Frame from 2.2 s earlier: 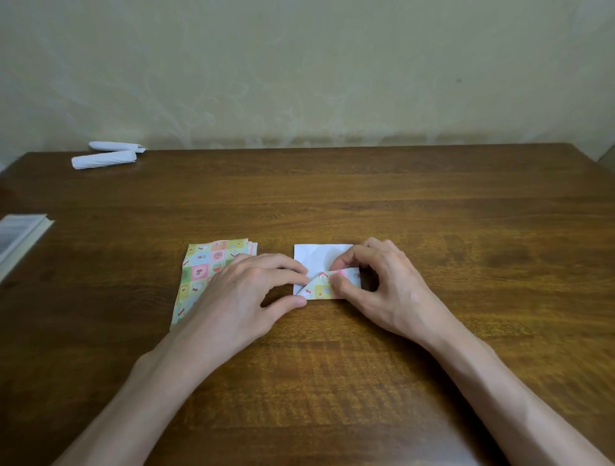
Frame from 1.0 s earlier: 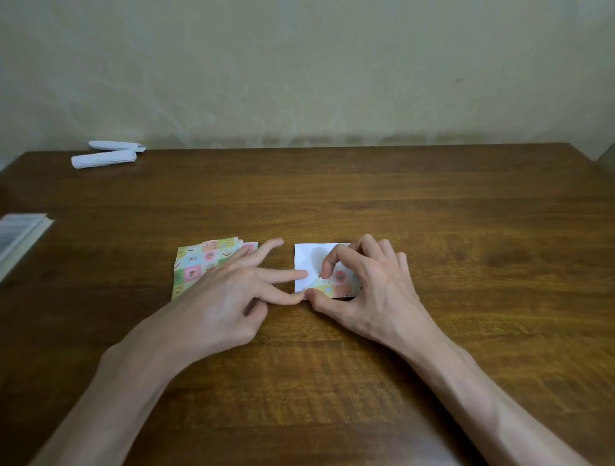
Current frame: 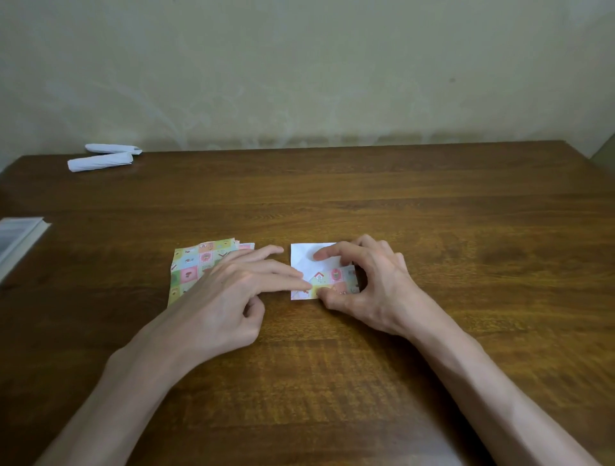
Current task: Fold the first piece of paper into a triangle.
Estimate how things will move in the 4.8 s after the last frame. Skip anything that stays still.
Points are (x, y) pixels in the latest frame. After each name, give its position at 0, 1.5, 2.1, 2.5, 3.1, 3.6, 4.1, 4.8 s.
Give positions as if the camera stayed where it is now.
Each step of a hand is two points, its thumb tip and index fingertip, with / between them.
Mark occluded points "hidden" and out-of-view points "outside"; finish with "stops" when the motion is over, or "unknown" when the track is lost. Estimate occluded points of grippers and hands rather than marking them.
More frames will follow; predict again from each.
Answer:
left hand: (253, 297)/(312, 288) (261, 304)/(305, 298) (299, 291)/(301, 270) (326, 301)/(315, 274) (285, 292)/(309, 281) (319, 295)/(320, 281) (311, 276)/(318, 261) (306, 284)/(318, 264)
right hand: (318, 293)/(315, 255) (345, 260)/(339, 240) (356, 266)/(339, 255) (346, 266)/(339, 260) (351, 271)/(341, 261) (345, 289)/(342, 277) (339, 272)/(343, 284) (333, 272)/(342, 276)

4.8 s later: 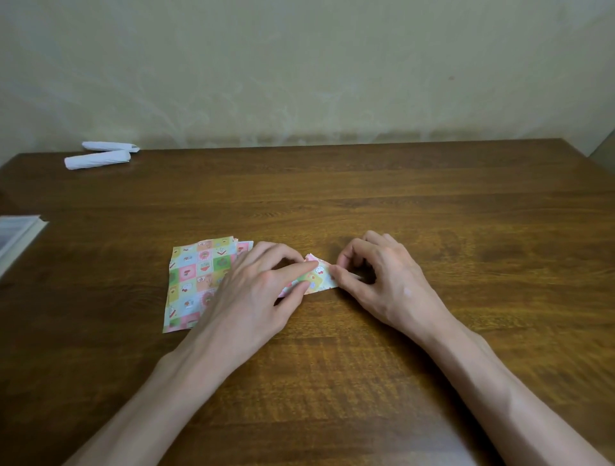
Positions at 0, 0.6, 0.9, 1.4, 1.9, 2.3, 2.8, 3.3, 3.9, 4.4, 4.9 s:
left hand: (306, 282)/(317, 262) (304, 286)/(317, 268) (306, 286)/(318, 267) (304, 286)/(315, 268) (309, 287)/(317, 269) (309, 286)/(319, 265) (312, 271)/(318, 263) (297, 287)/(299, 282) (293, 299)/(306, 282) unknown
right hand: (332, 270)/(341, 274) (331, 267)/(342, 272) (331, 266)/(340, 271) (330, 262)/(340, 269) (330, 263)/(327, 264) (315, 275)/(327, 268) (318, 267)/(326, 266) (310, 286)/(327, 266) (296, 298)/(328, 267) (290, 297)/(329, 267) (291, 295)/(328, 267)

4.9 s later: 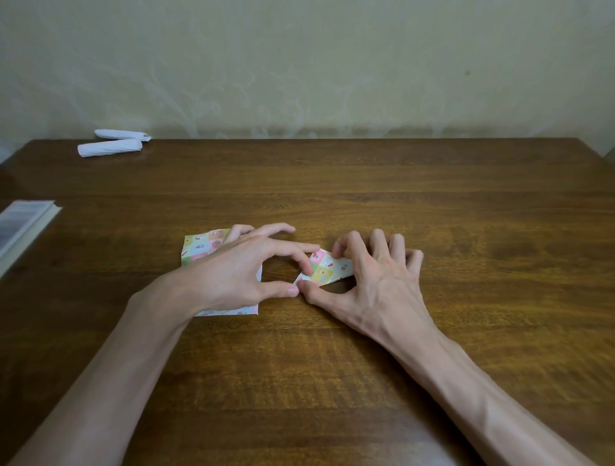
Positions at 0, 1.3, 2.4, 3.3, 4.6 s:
pastel patterned origami paper: (326, 268) (330, 268) (330, 265) (328, 266) (329, 244)
right hand: (302, 286)/(339, 260) (346, 271)/(340, 244) (322, 276)/(334, 238) (299, 293)/(327, 241) (360, 236)/(354, 226)

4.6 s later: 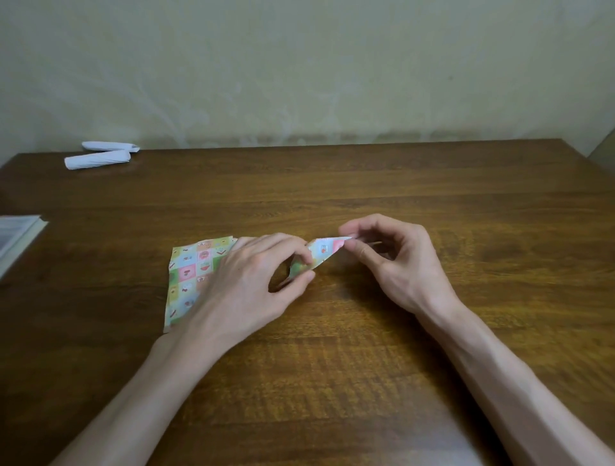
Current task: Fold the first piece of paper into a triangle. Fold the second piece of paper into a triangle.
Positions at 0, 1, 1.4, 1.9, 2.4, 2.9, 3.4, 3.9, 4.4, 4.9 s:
pastel patterned origami paper: (316, 253) (313, 248) (305, 242) (302, 216) (317, 218) (305, 202) stops
pastel patterned origami paper: (199, 282) (199, 282) (199, 282) (199, 282) (199, 282) (199, 282) (199, 282) (154, 296) (235, 262) (337, 222)
left hand: (315, 276)/(314, 262) (298, 248)/(303, 232) (279, 222)/(285, 215) (284, 230)/(287, 230) (266, 227)/(281, 207) (237, 226)/(254, 206) (208, 241)/(204, 211) (198, 233)/(192, 206) (215, 219)/(215, 196) (300, 271)/(286, 192)
right hand: (348, 243)/(342, 234) (333, 243)/(336, 243) (336, 235)/(332, 236) (315, 252)/(317, 258) (336, 214)/(340, 215) (321, 195)/(334, 198) (234, 267)/(255, 267) (205, 274)/(236, 282) (278, 245)/(277, 240) (367, 247)/(367, 239)

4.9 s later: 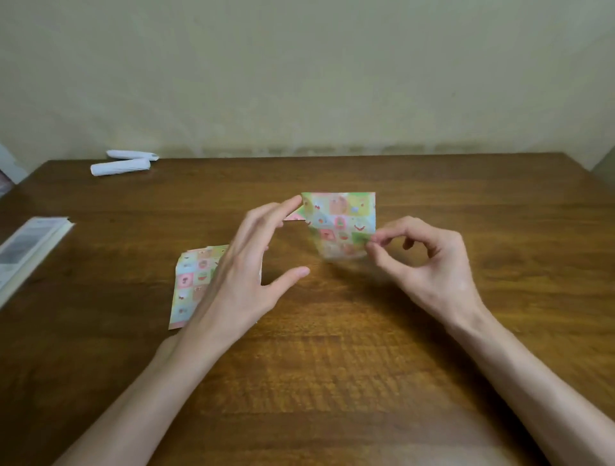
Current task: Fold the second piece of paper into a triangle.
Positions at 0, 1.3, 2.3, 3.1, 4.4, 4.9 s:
pastel patterned origami paper: (341, 224) (342, 265) (322, 267) (325, 267) (319, 263) (322, 263)
left hand: (307, 272)/(296, 199) (309, 291)/(316, 283) (322, 294)/(321, 292) (320, 284)/(323, 281) (321, 292)/(325, 283) (318, 291)/(321, 282)
right hand: (370, 252)/(370, 244) (365, 292)/(351, 290) (360, 297)/(362, 295) (348, 269)/(350, 269) (349, 283)/(341, 271) (353, 288)/(346, 281)

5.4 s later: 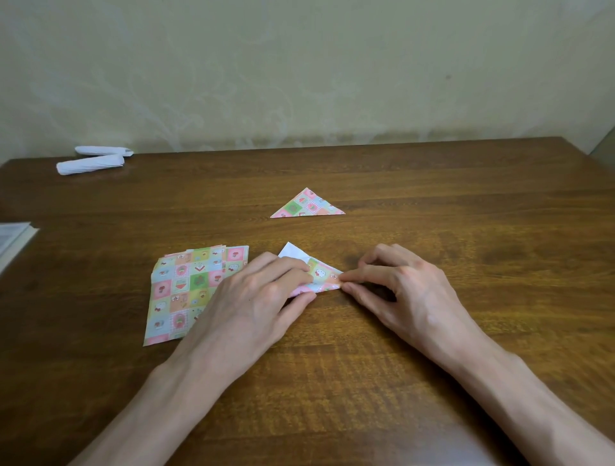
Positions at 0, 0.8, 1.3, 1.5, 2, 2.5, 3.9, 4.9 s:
left hand: (310, 299)/(311, 287) (310, 294)/(315, 279) (309, 291)/(312, 279) (311, 289)/(312, 279) (309, 295)/(314, 281) (308, 297)/(315, 280) (308, 298)/(313, 279) (302, 309)/(314, 275)
right hand: (348, 285)/(340, 278) (349, 283)/(339, 276) (348, 284)/(340, 277) (348, 285)/(340, 278) (366, 292)/(359, 269) (365, 289)/(357, 286) (357, 304)/(340, 283) (341, 320)/(321, 291)

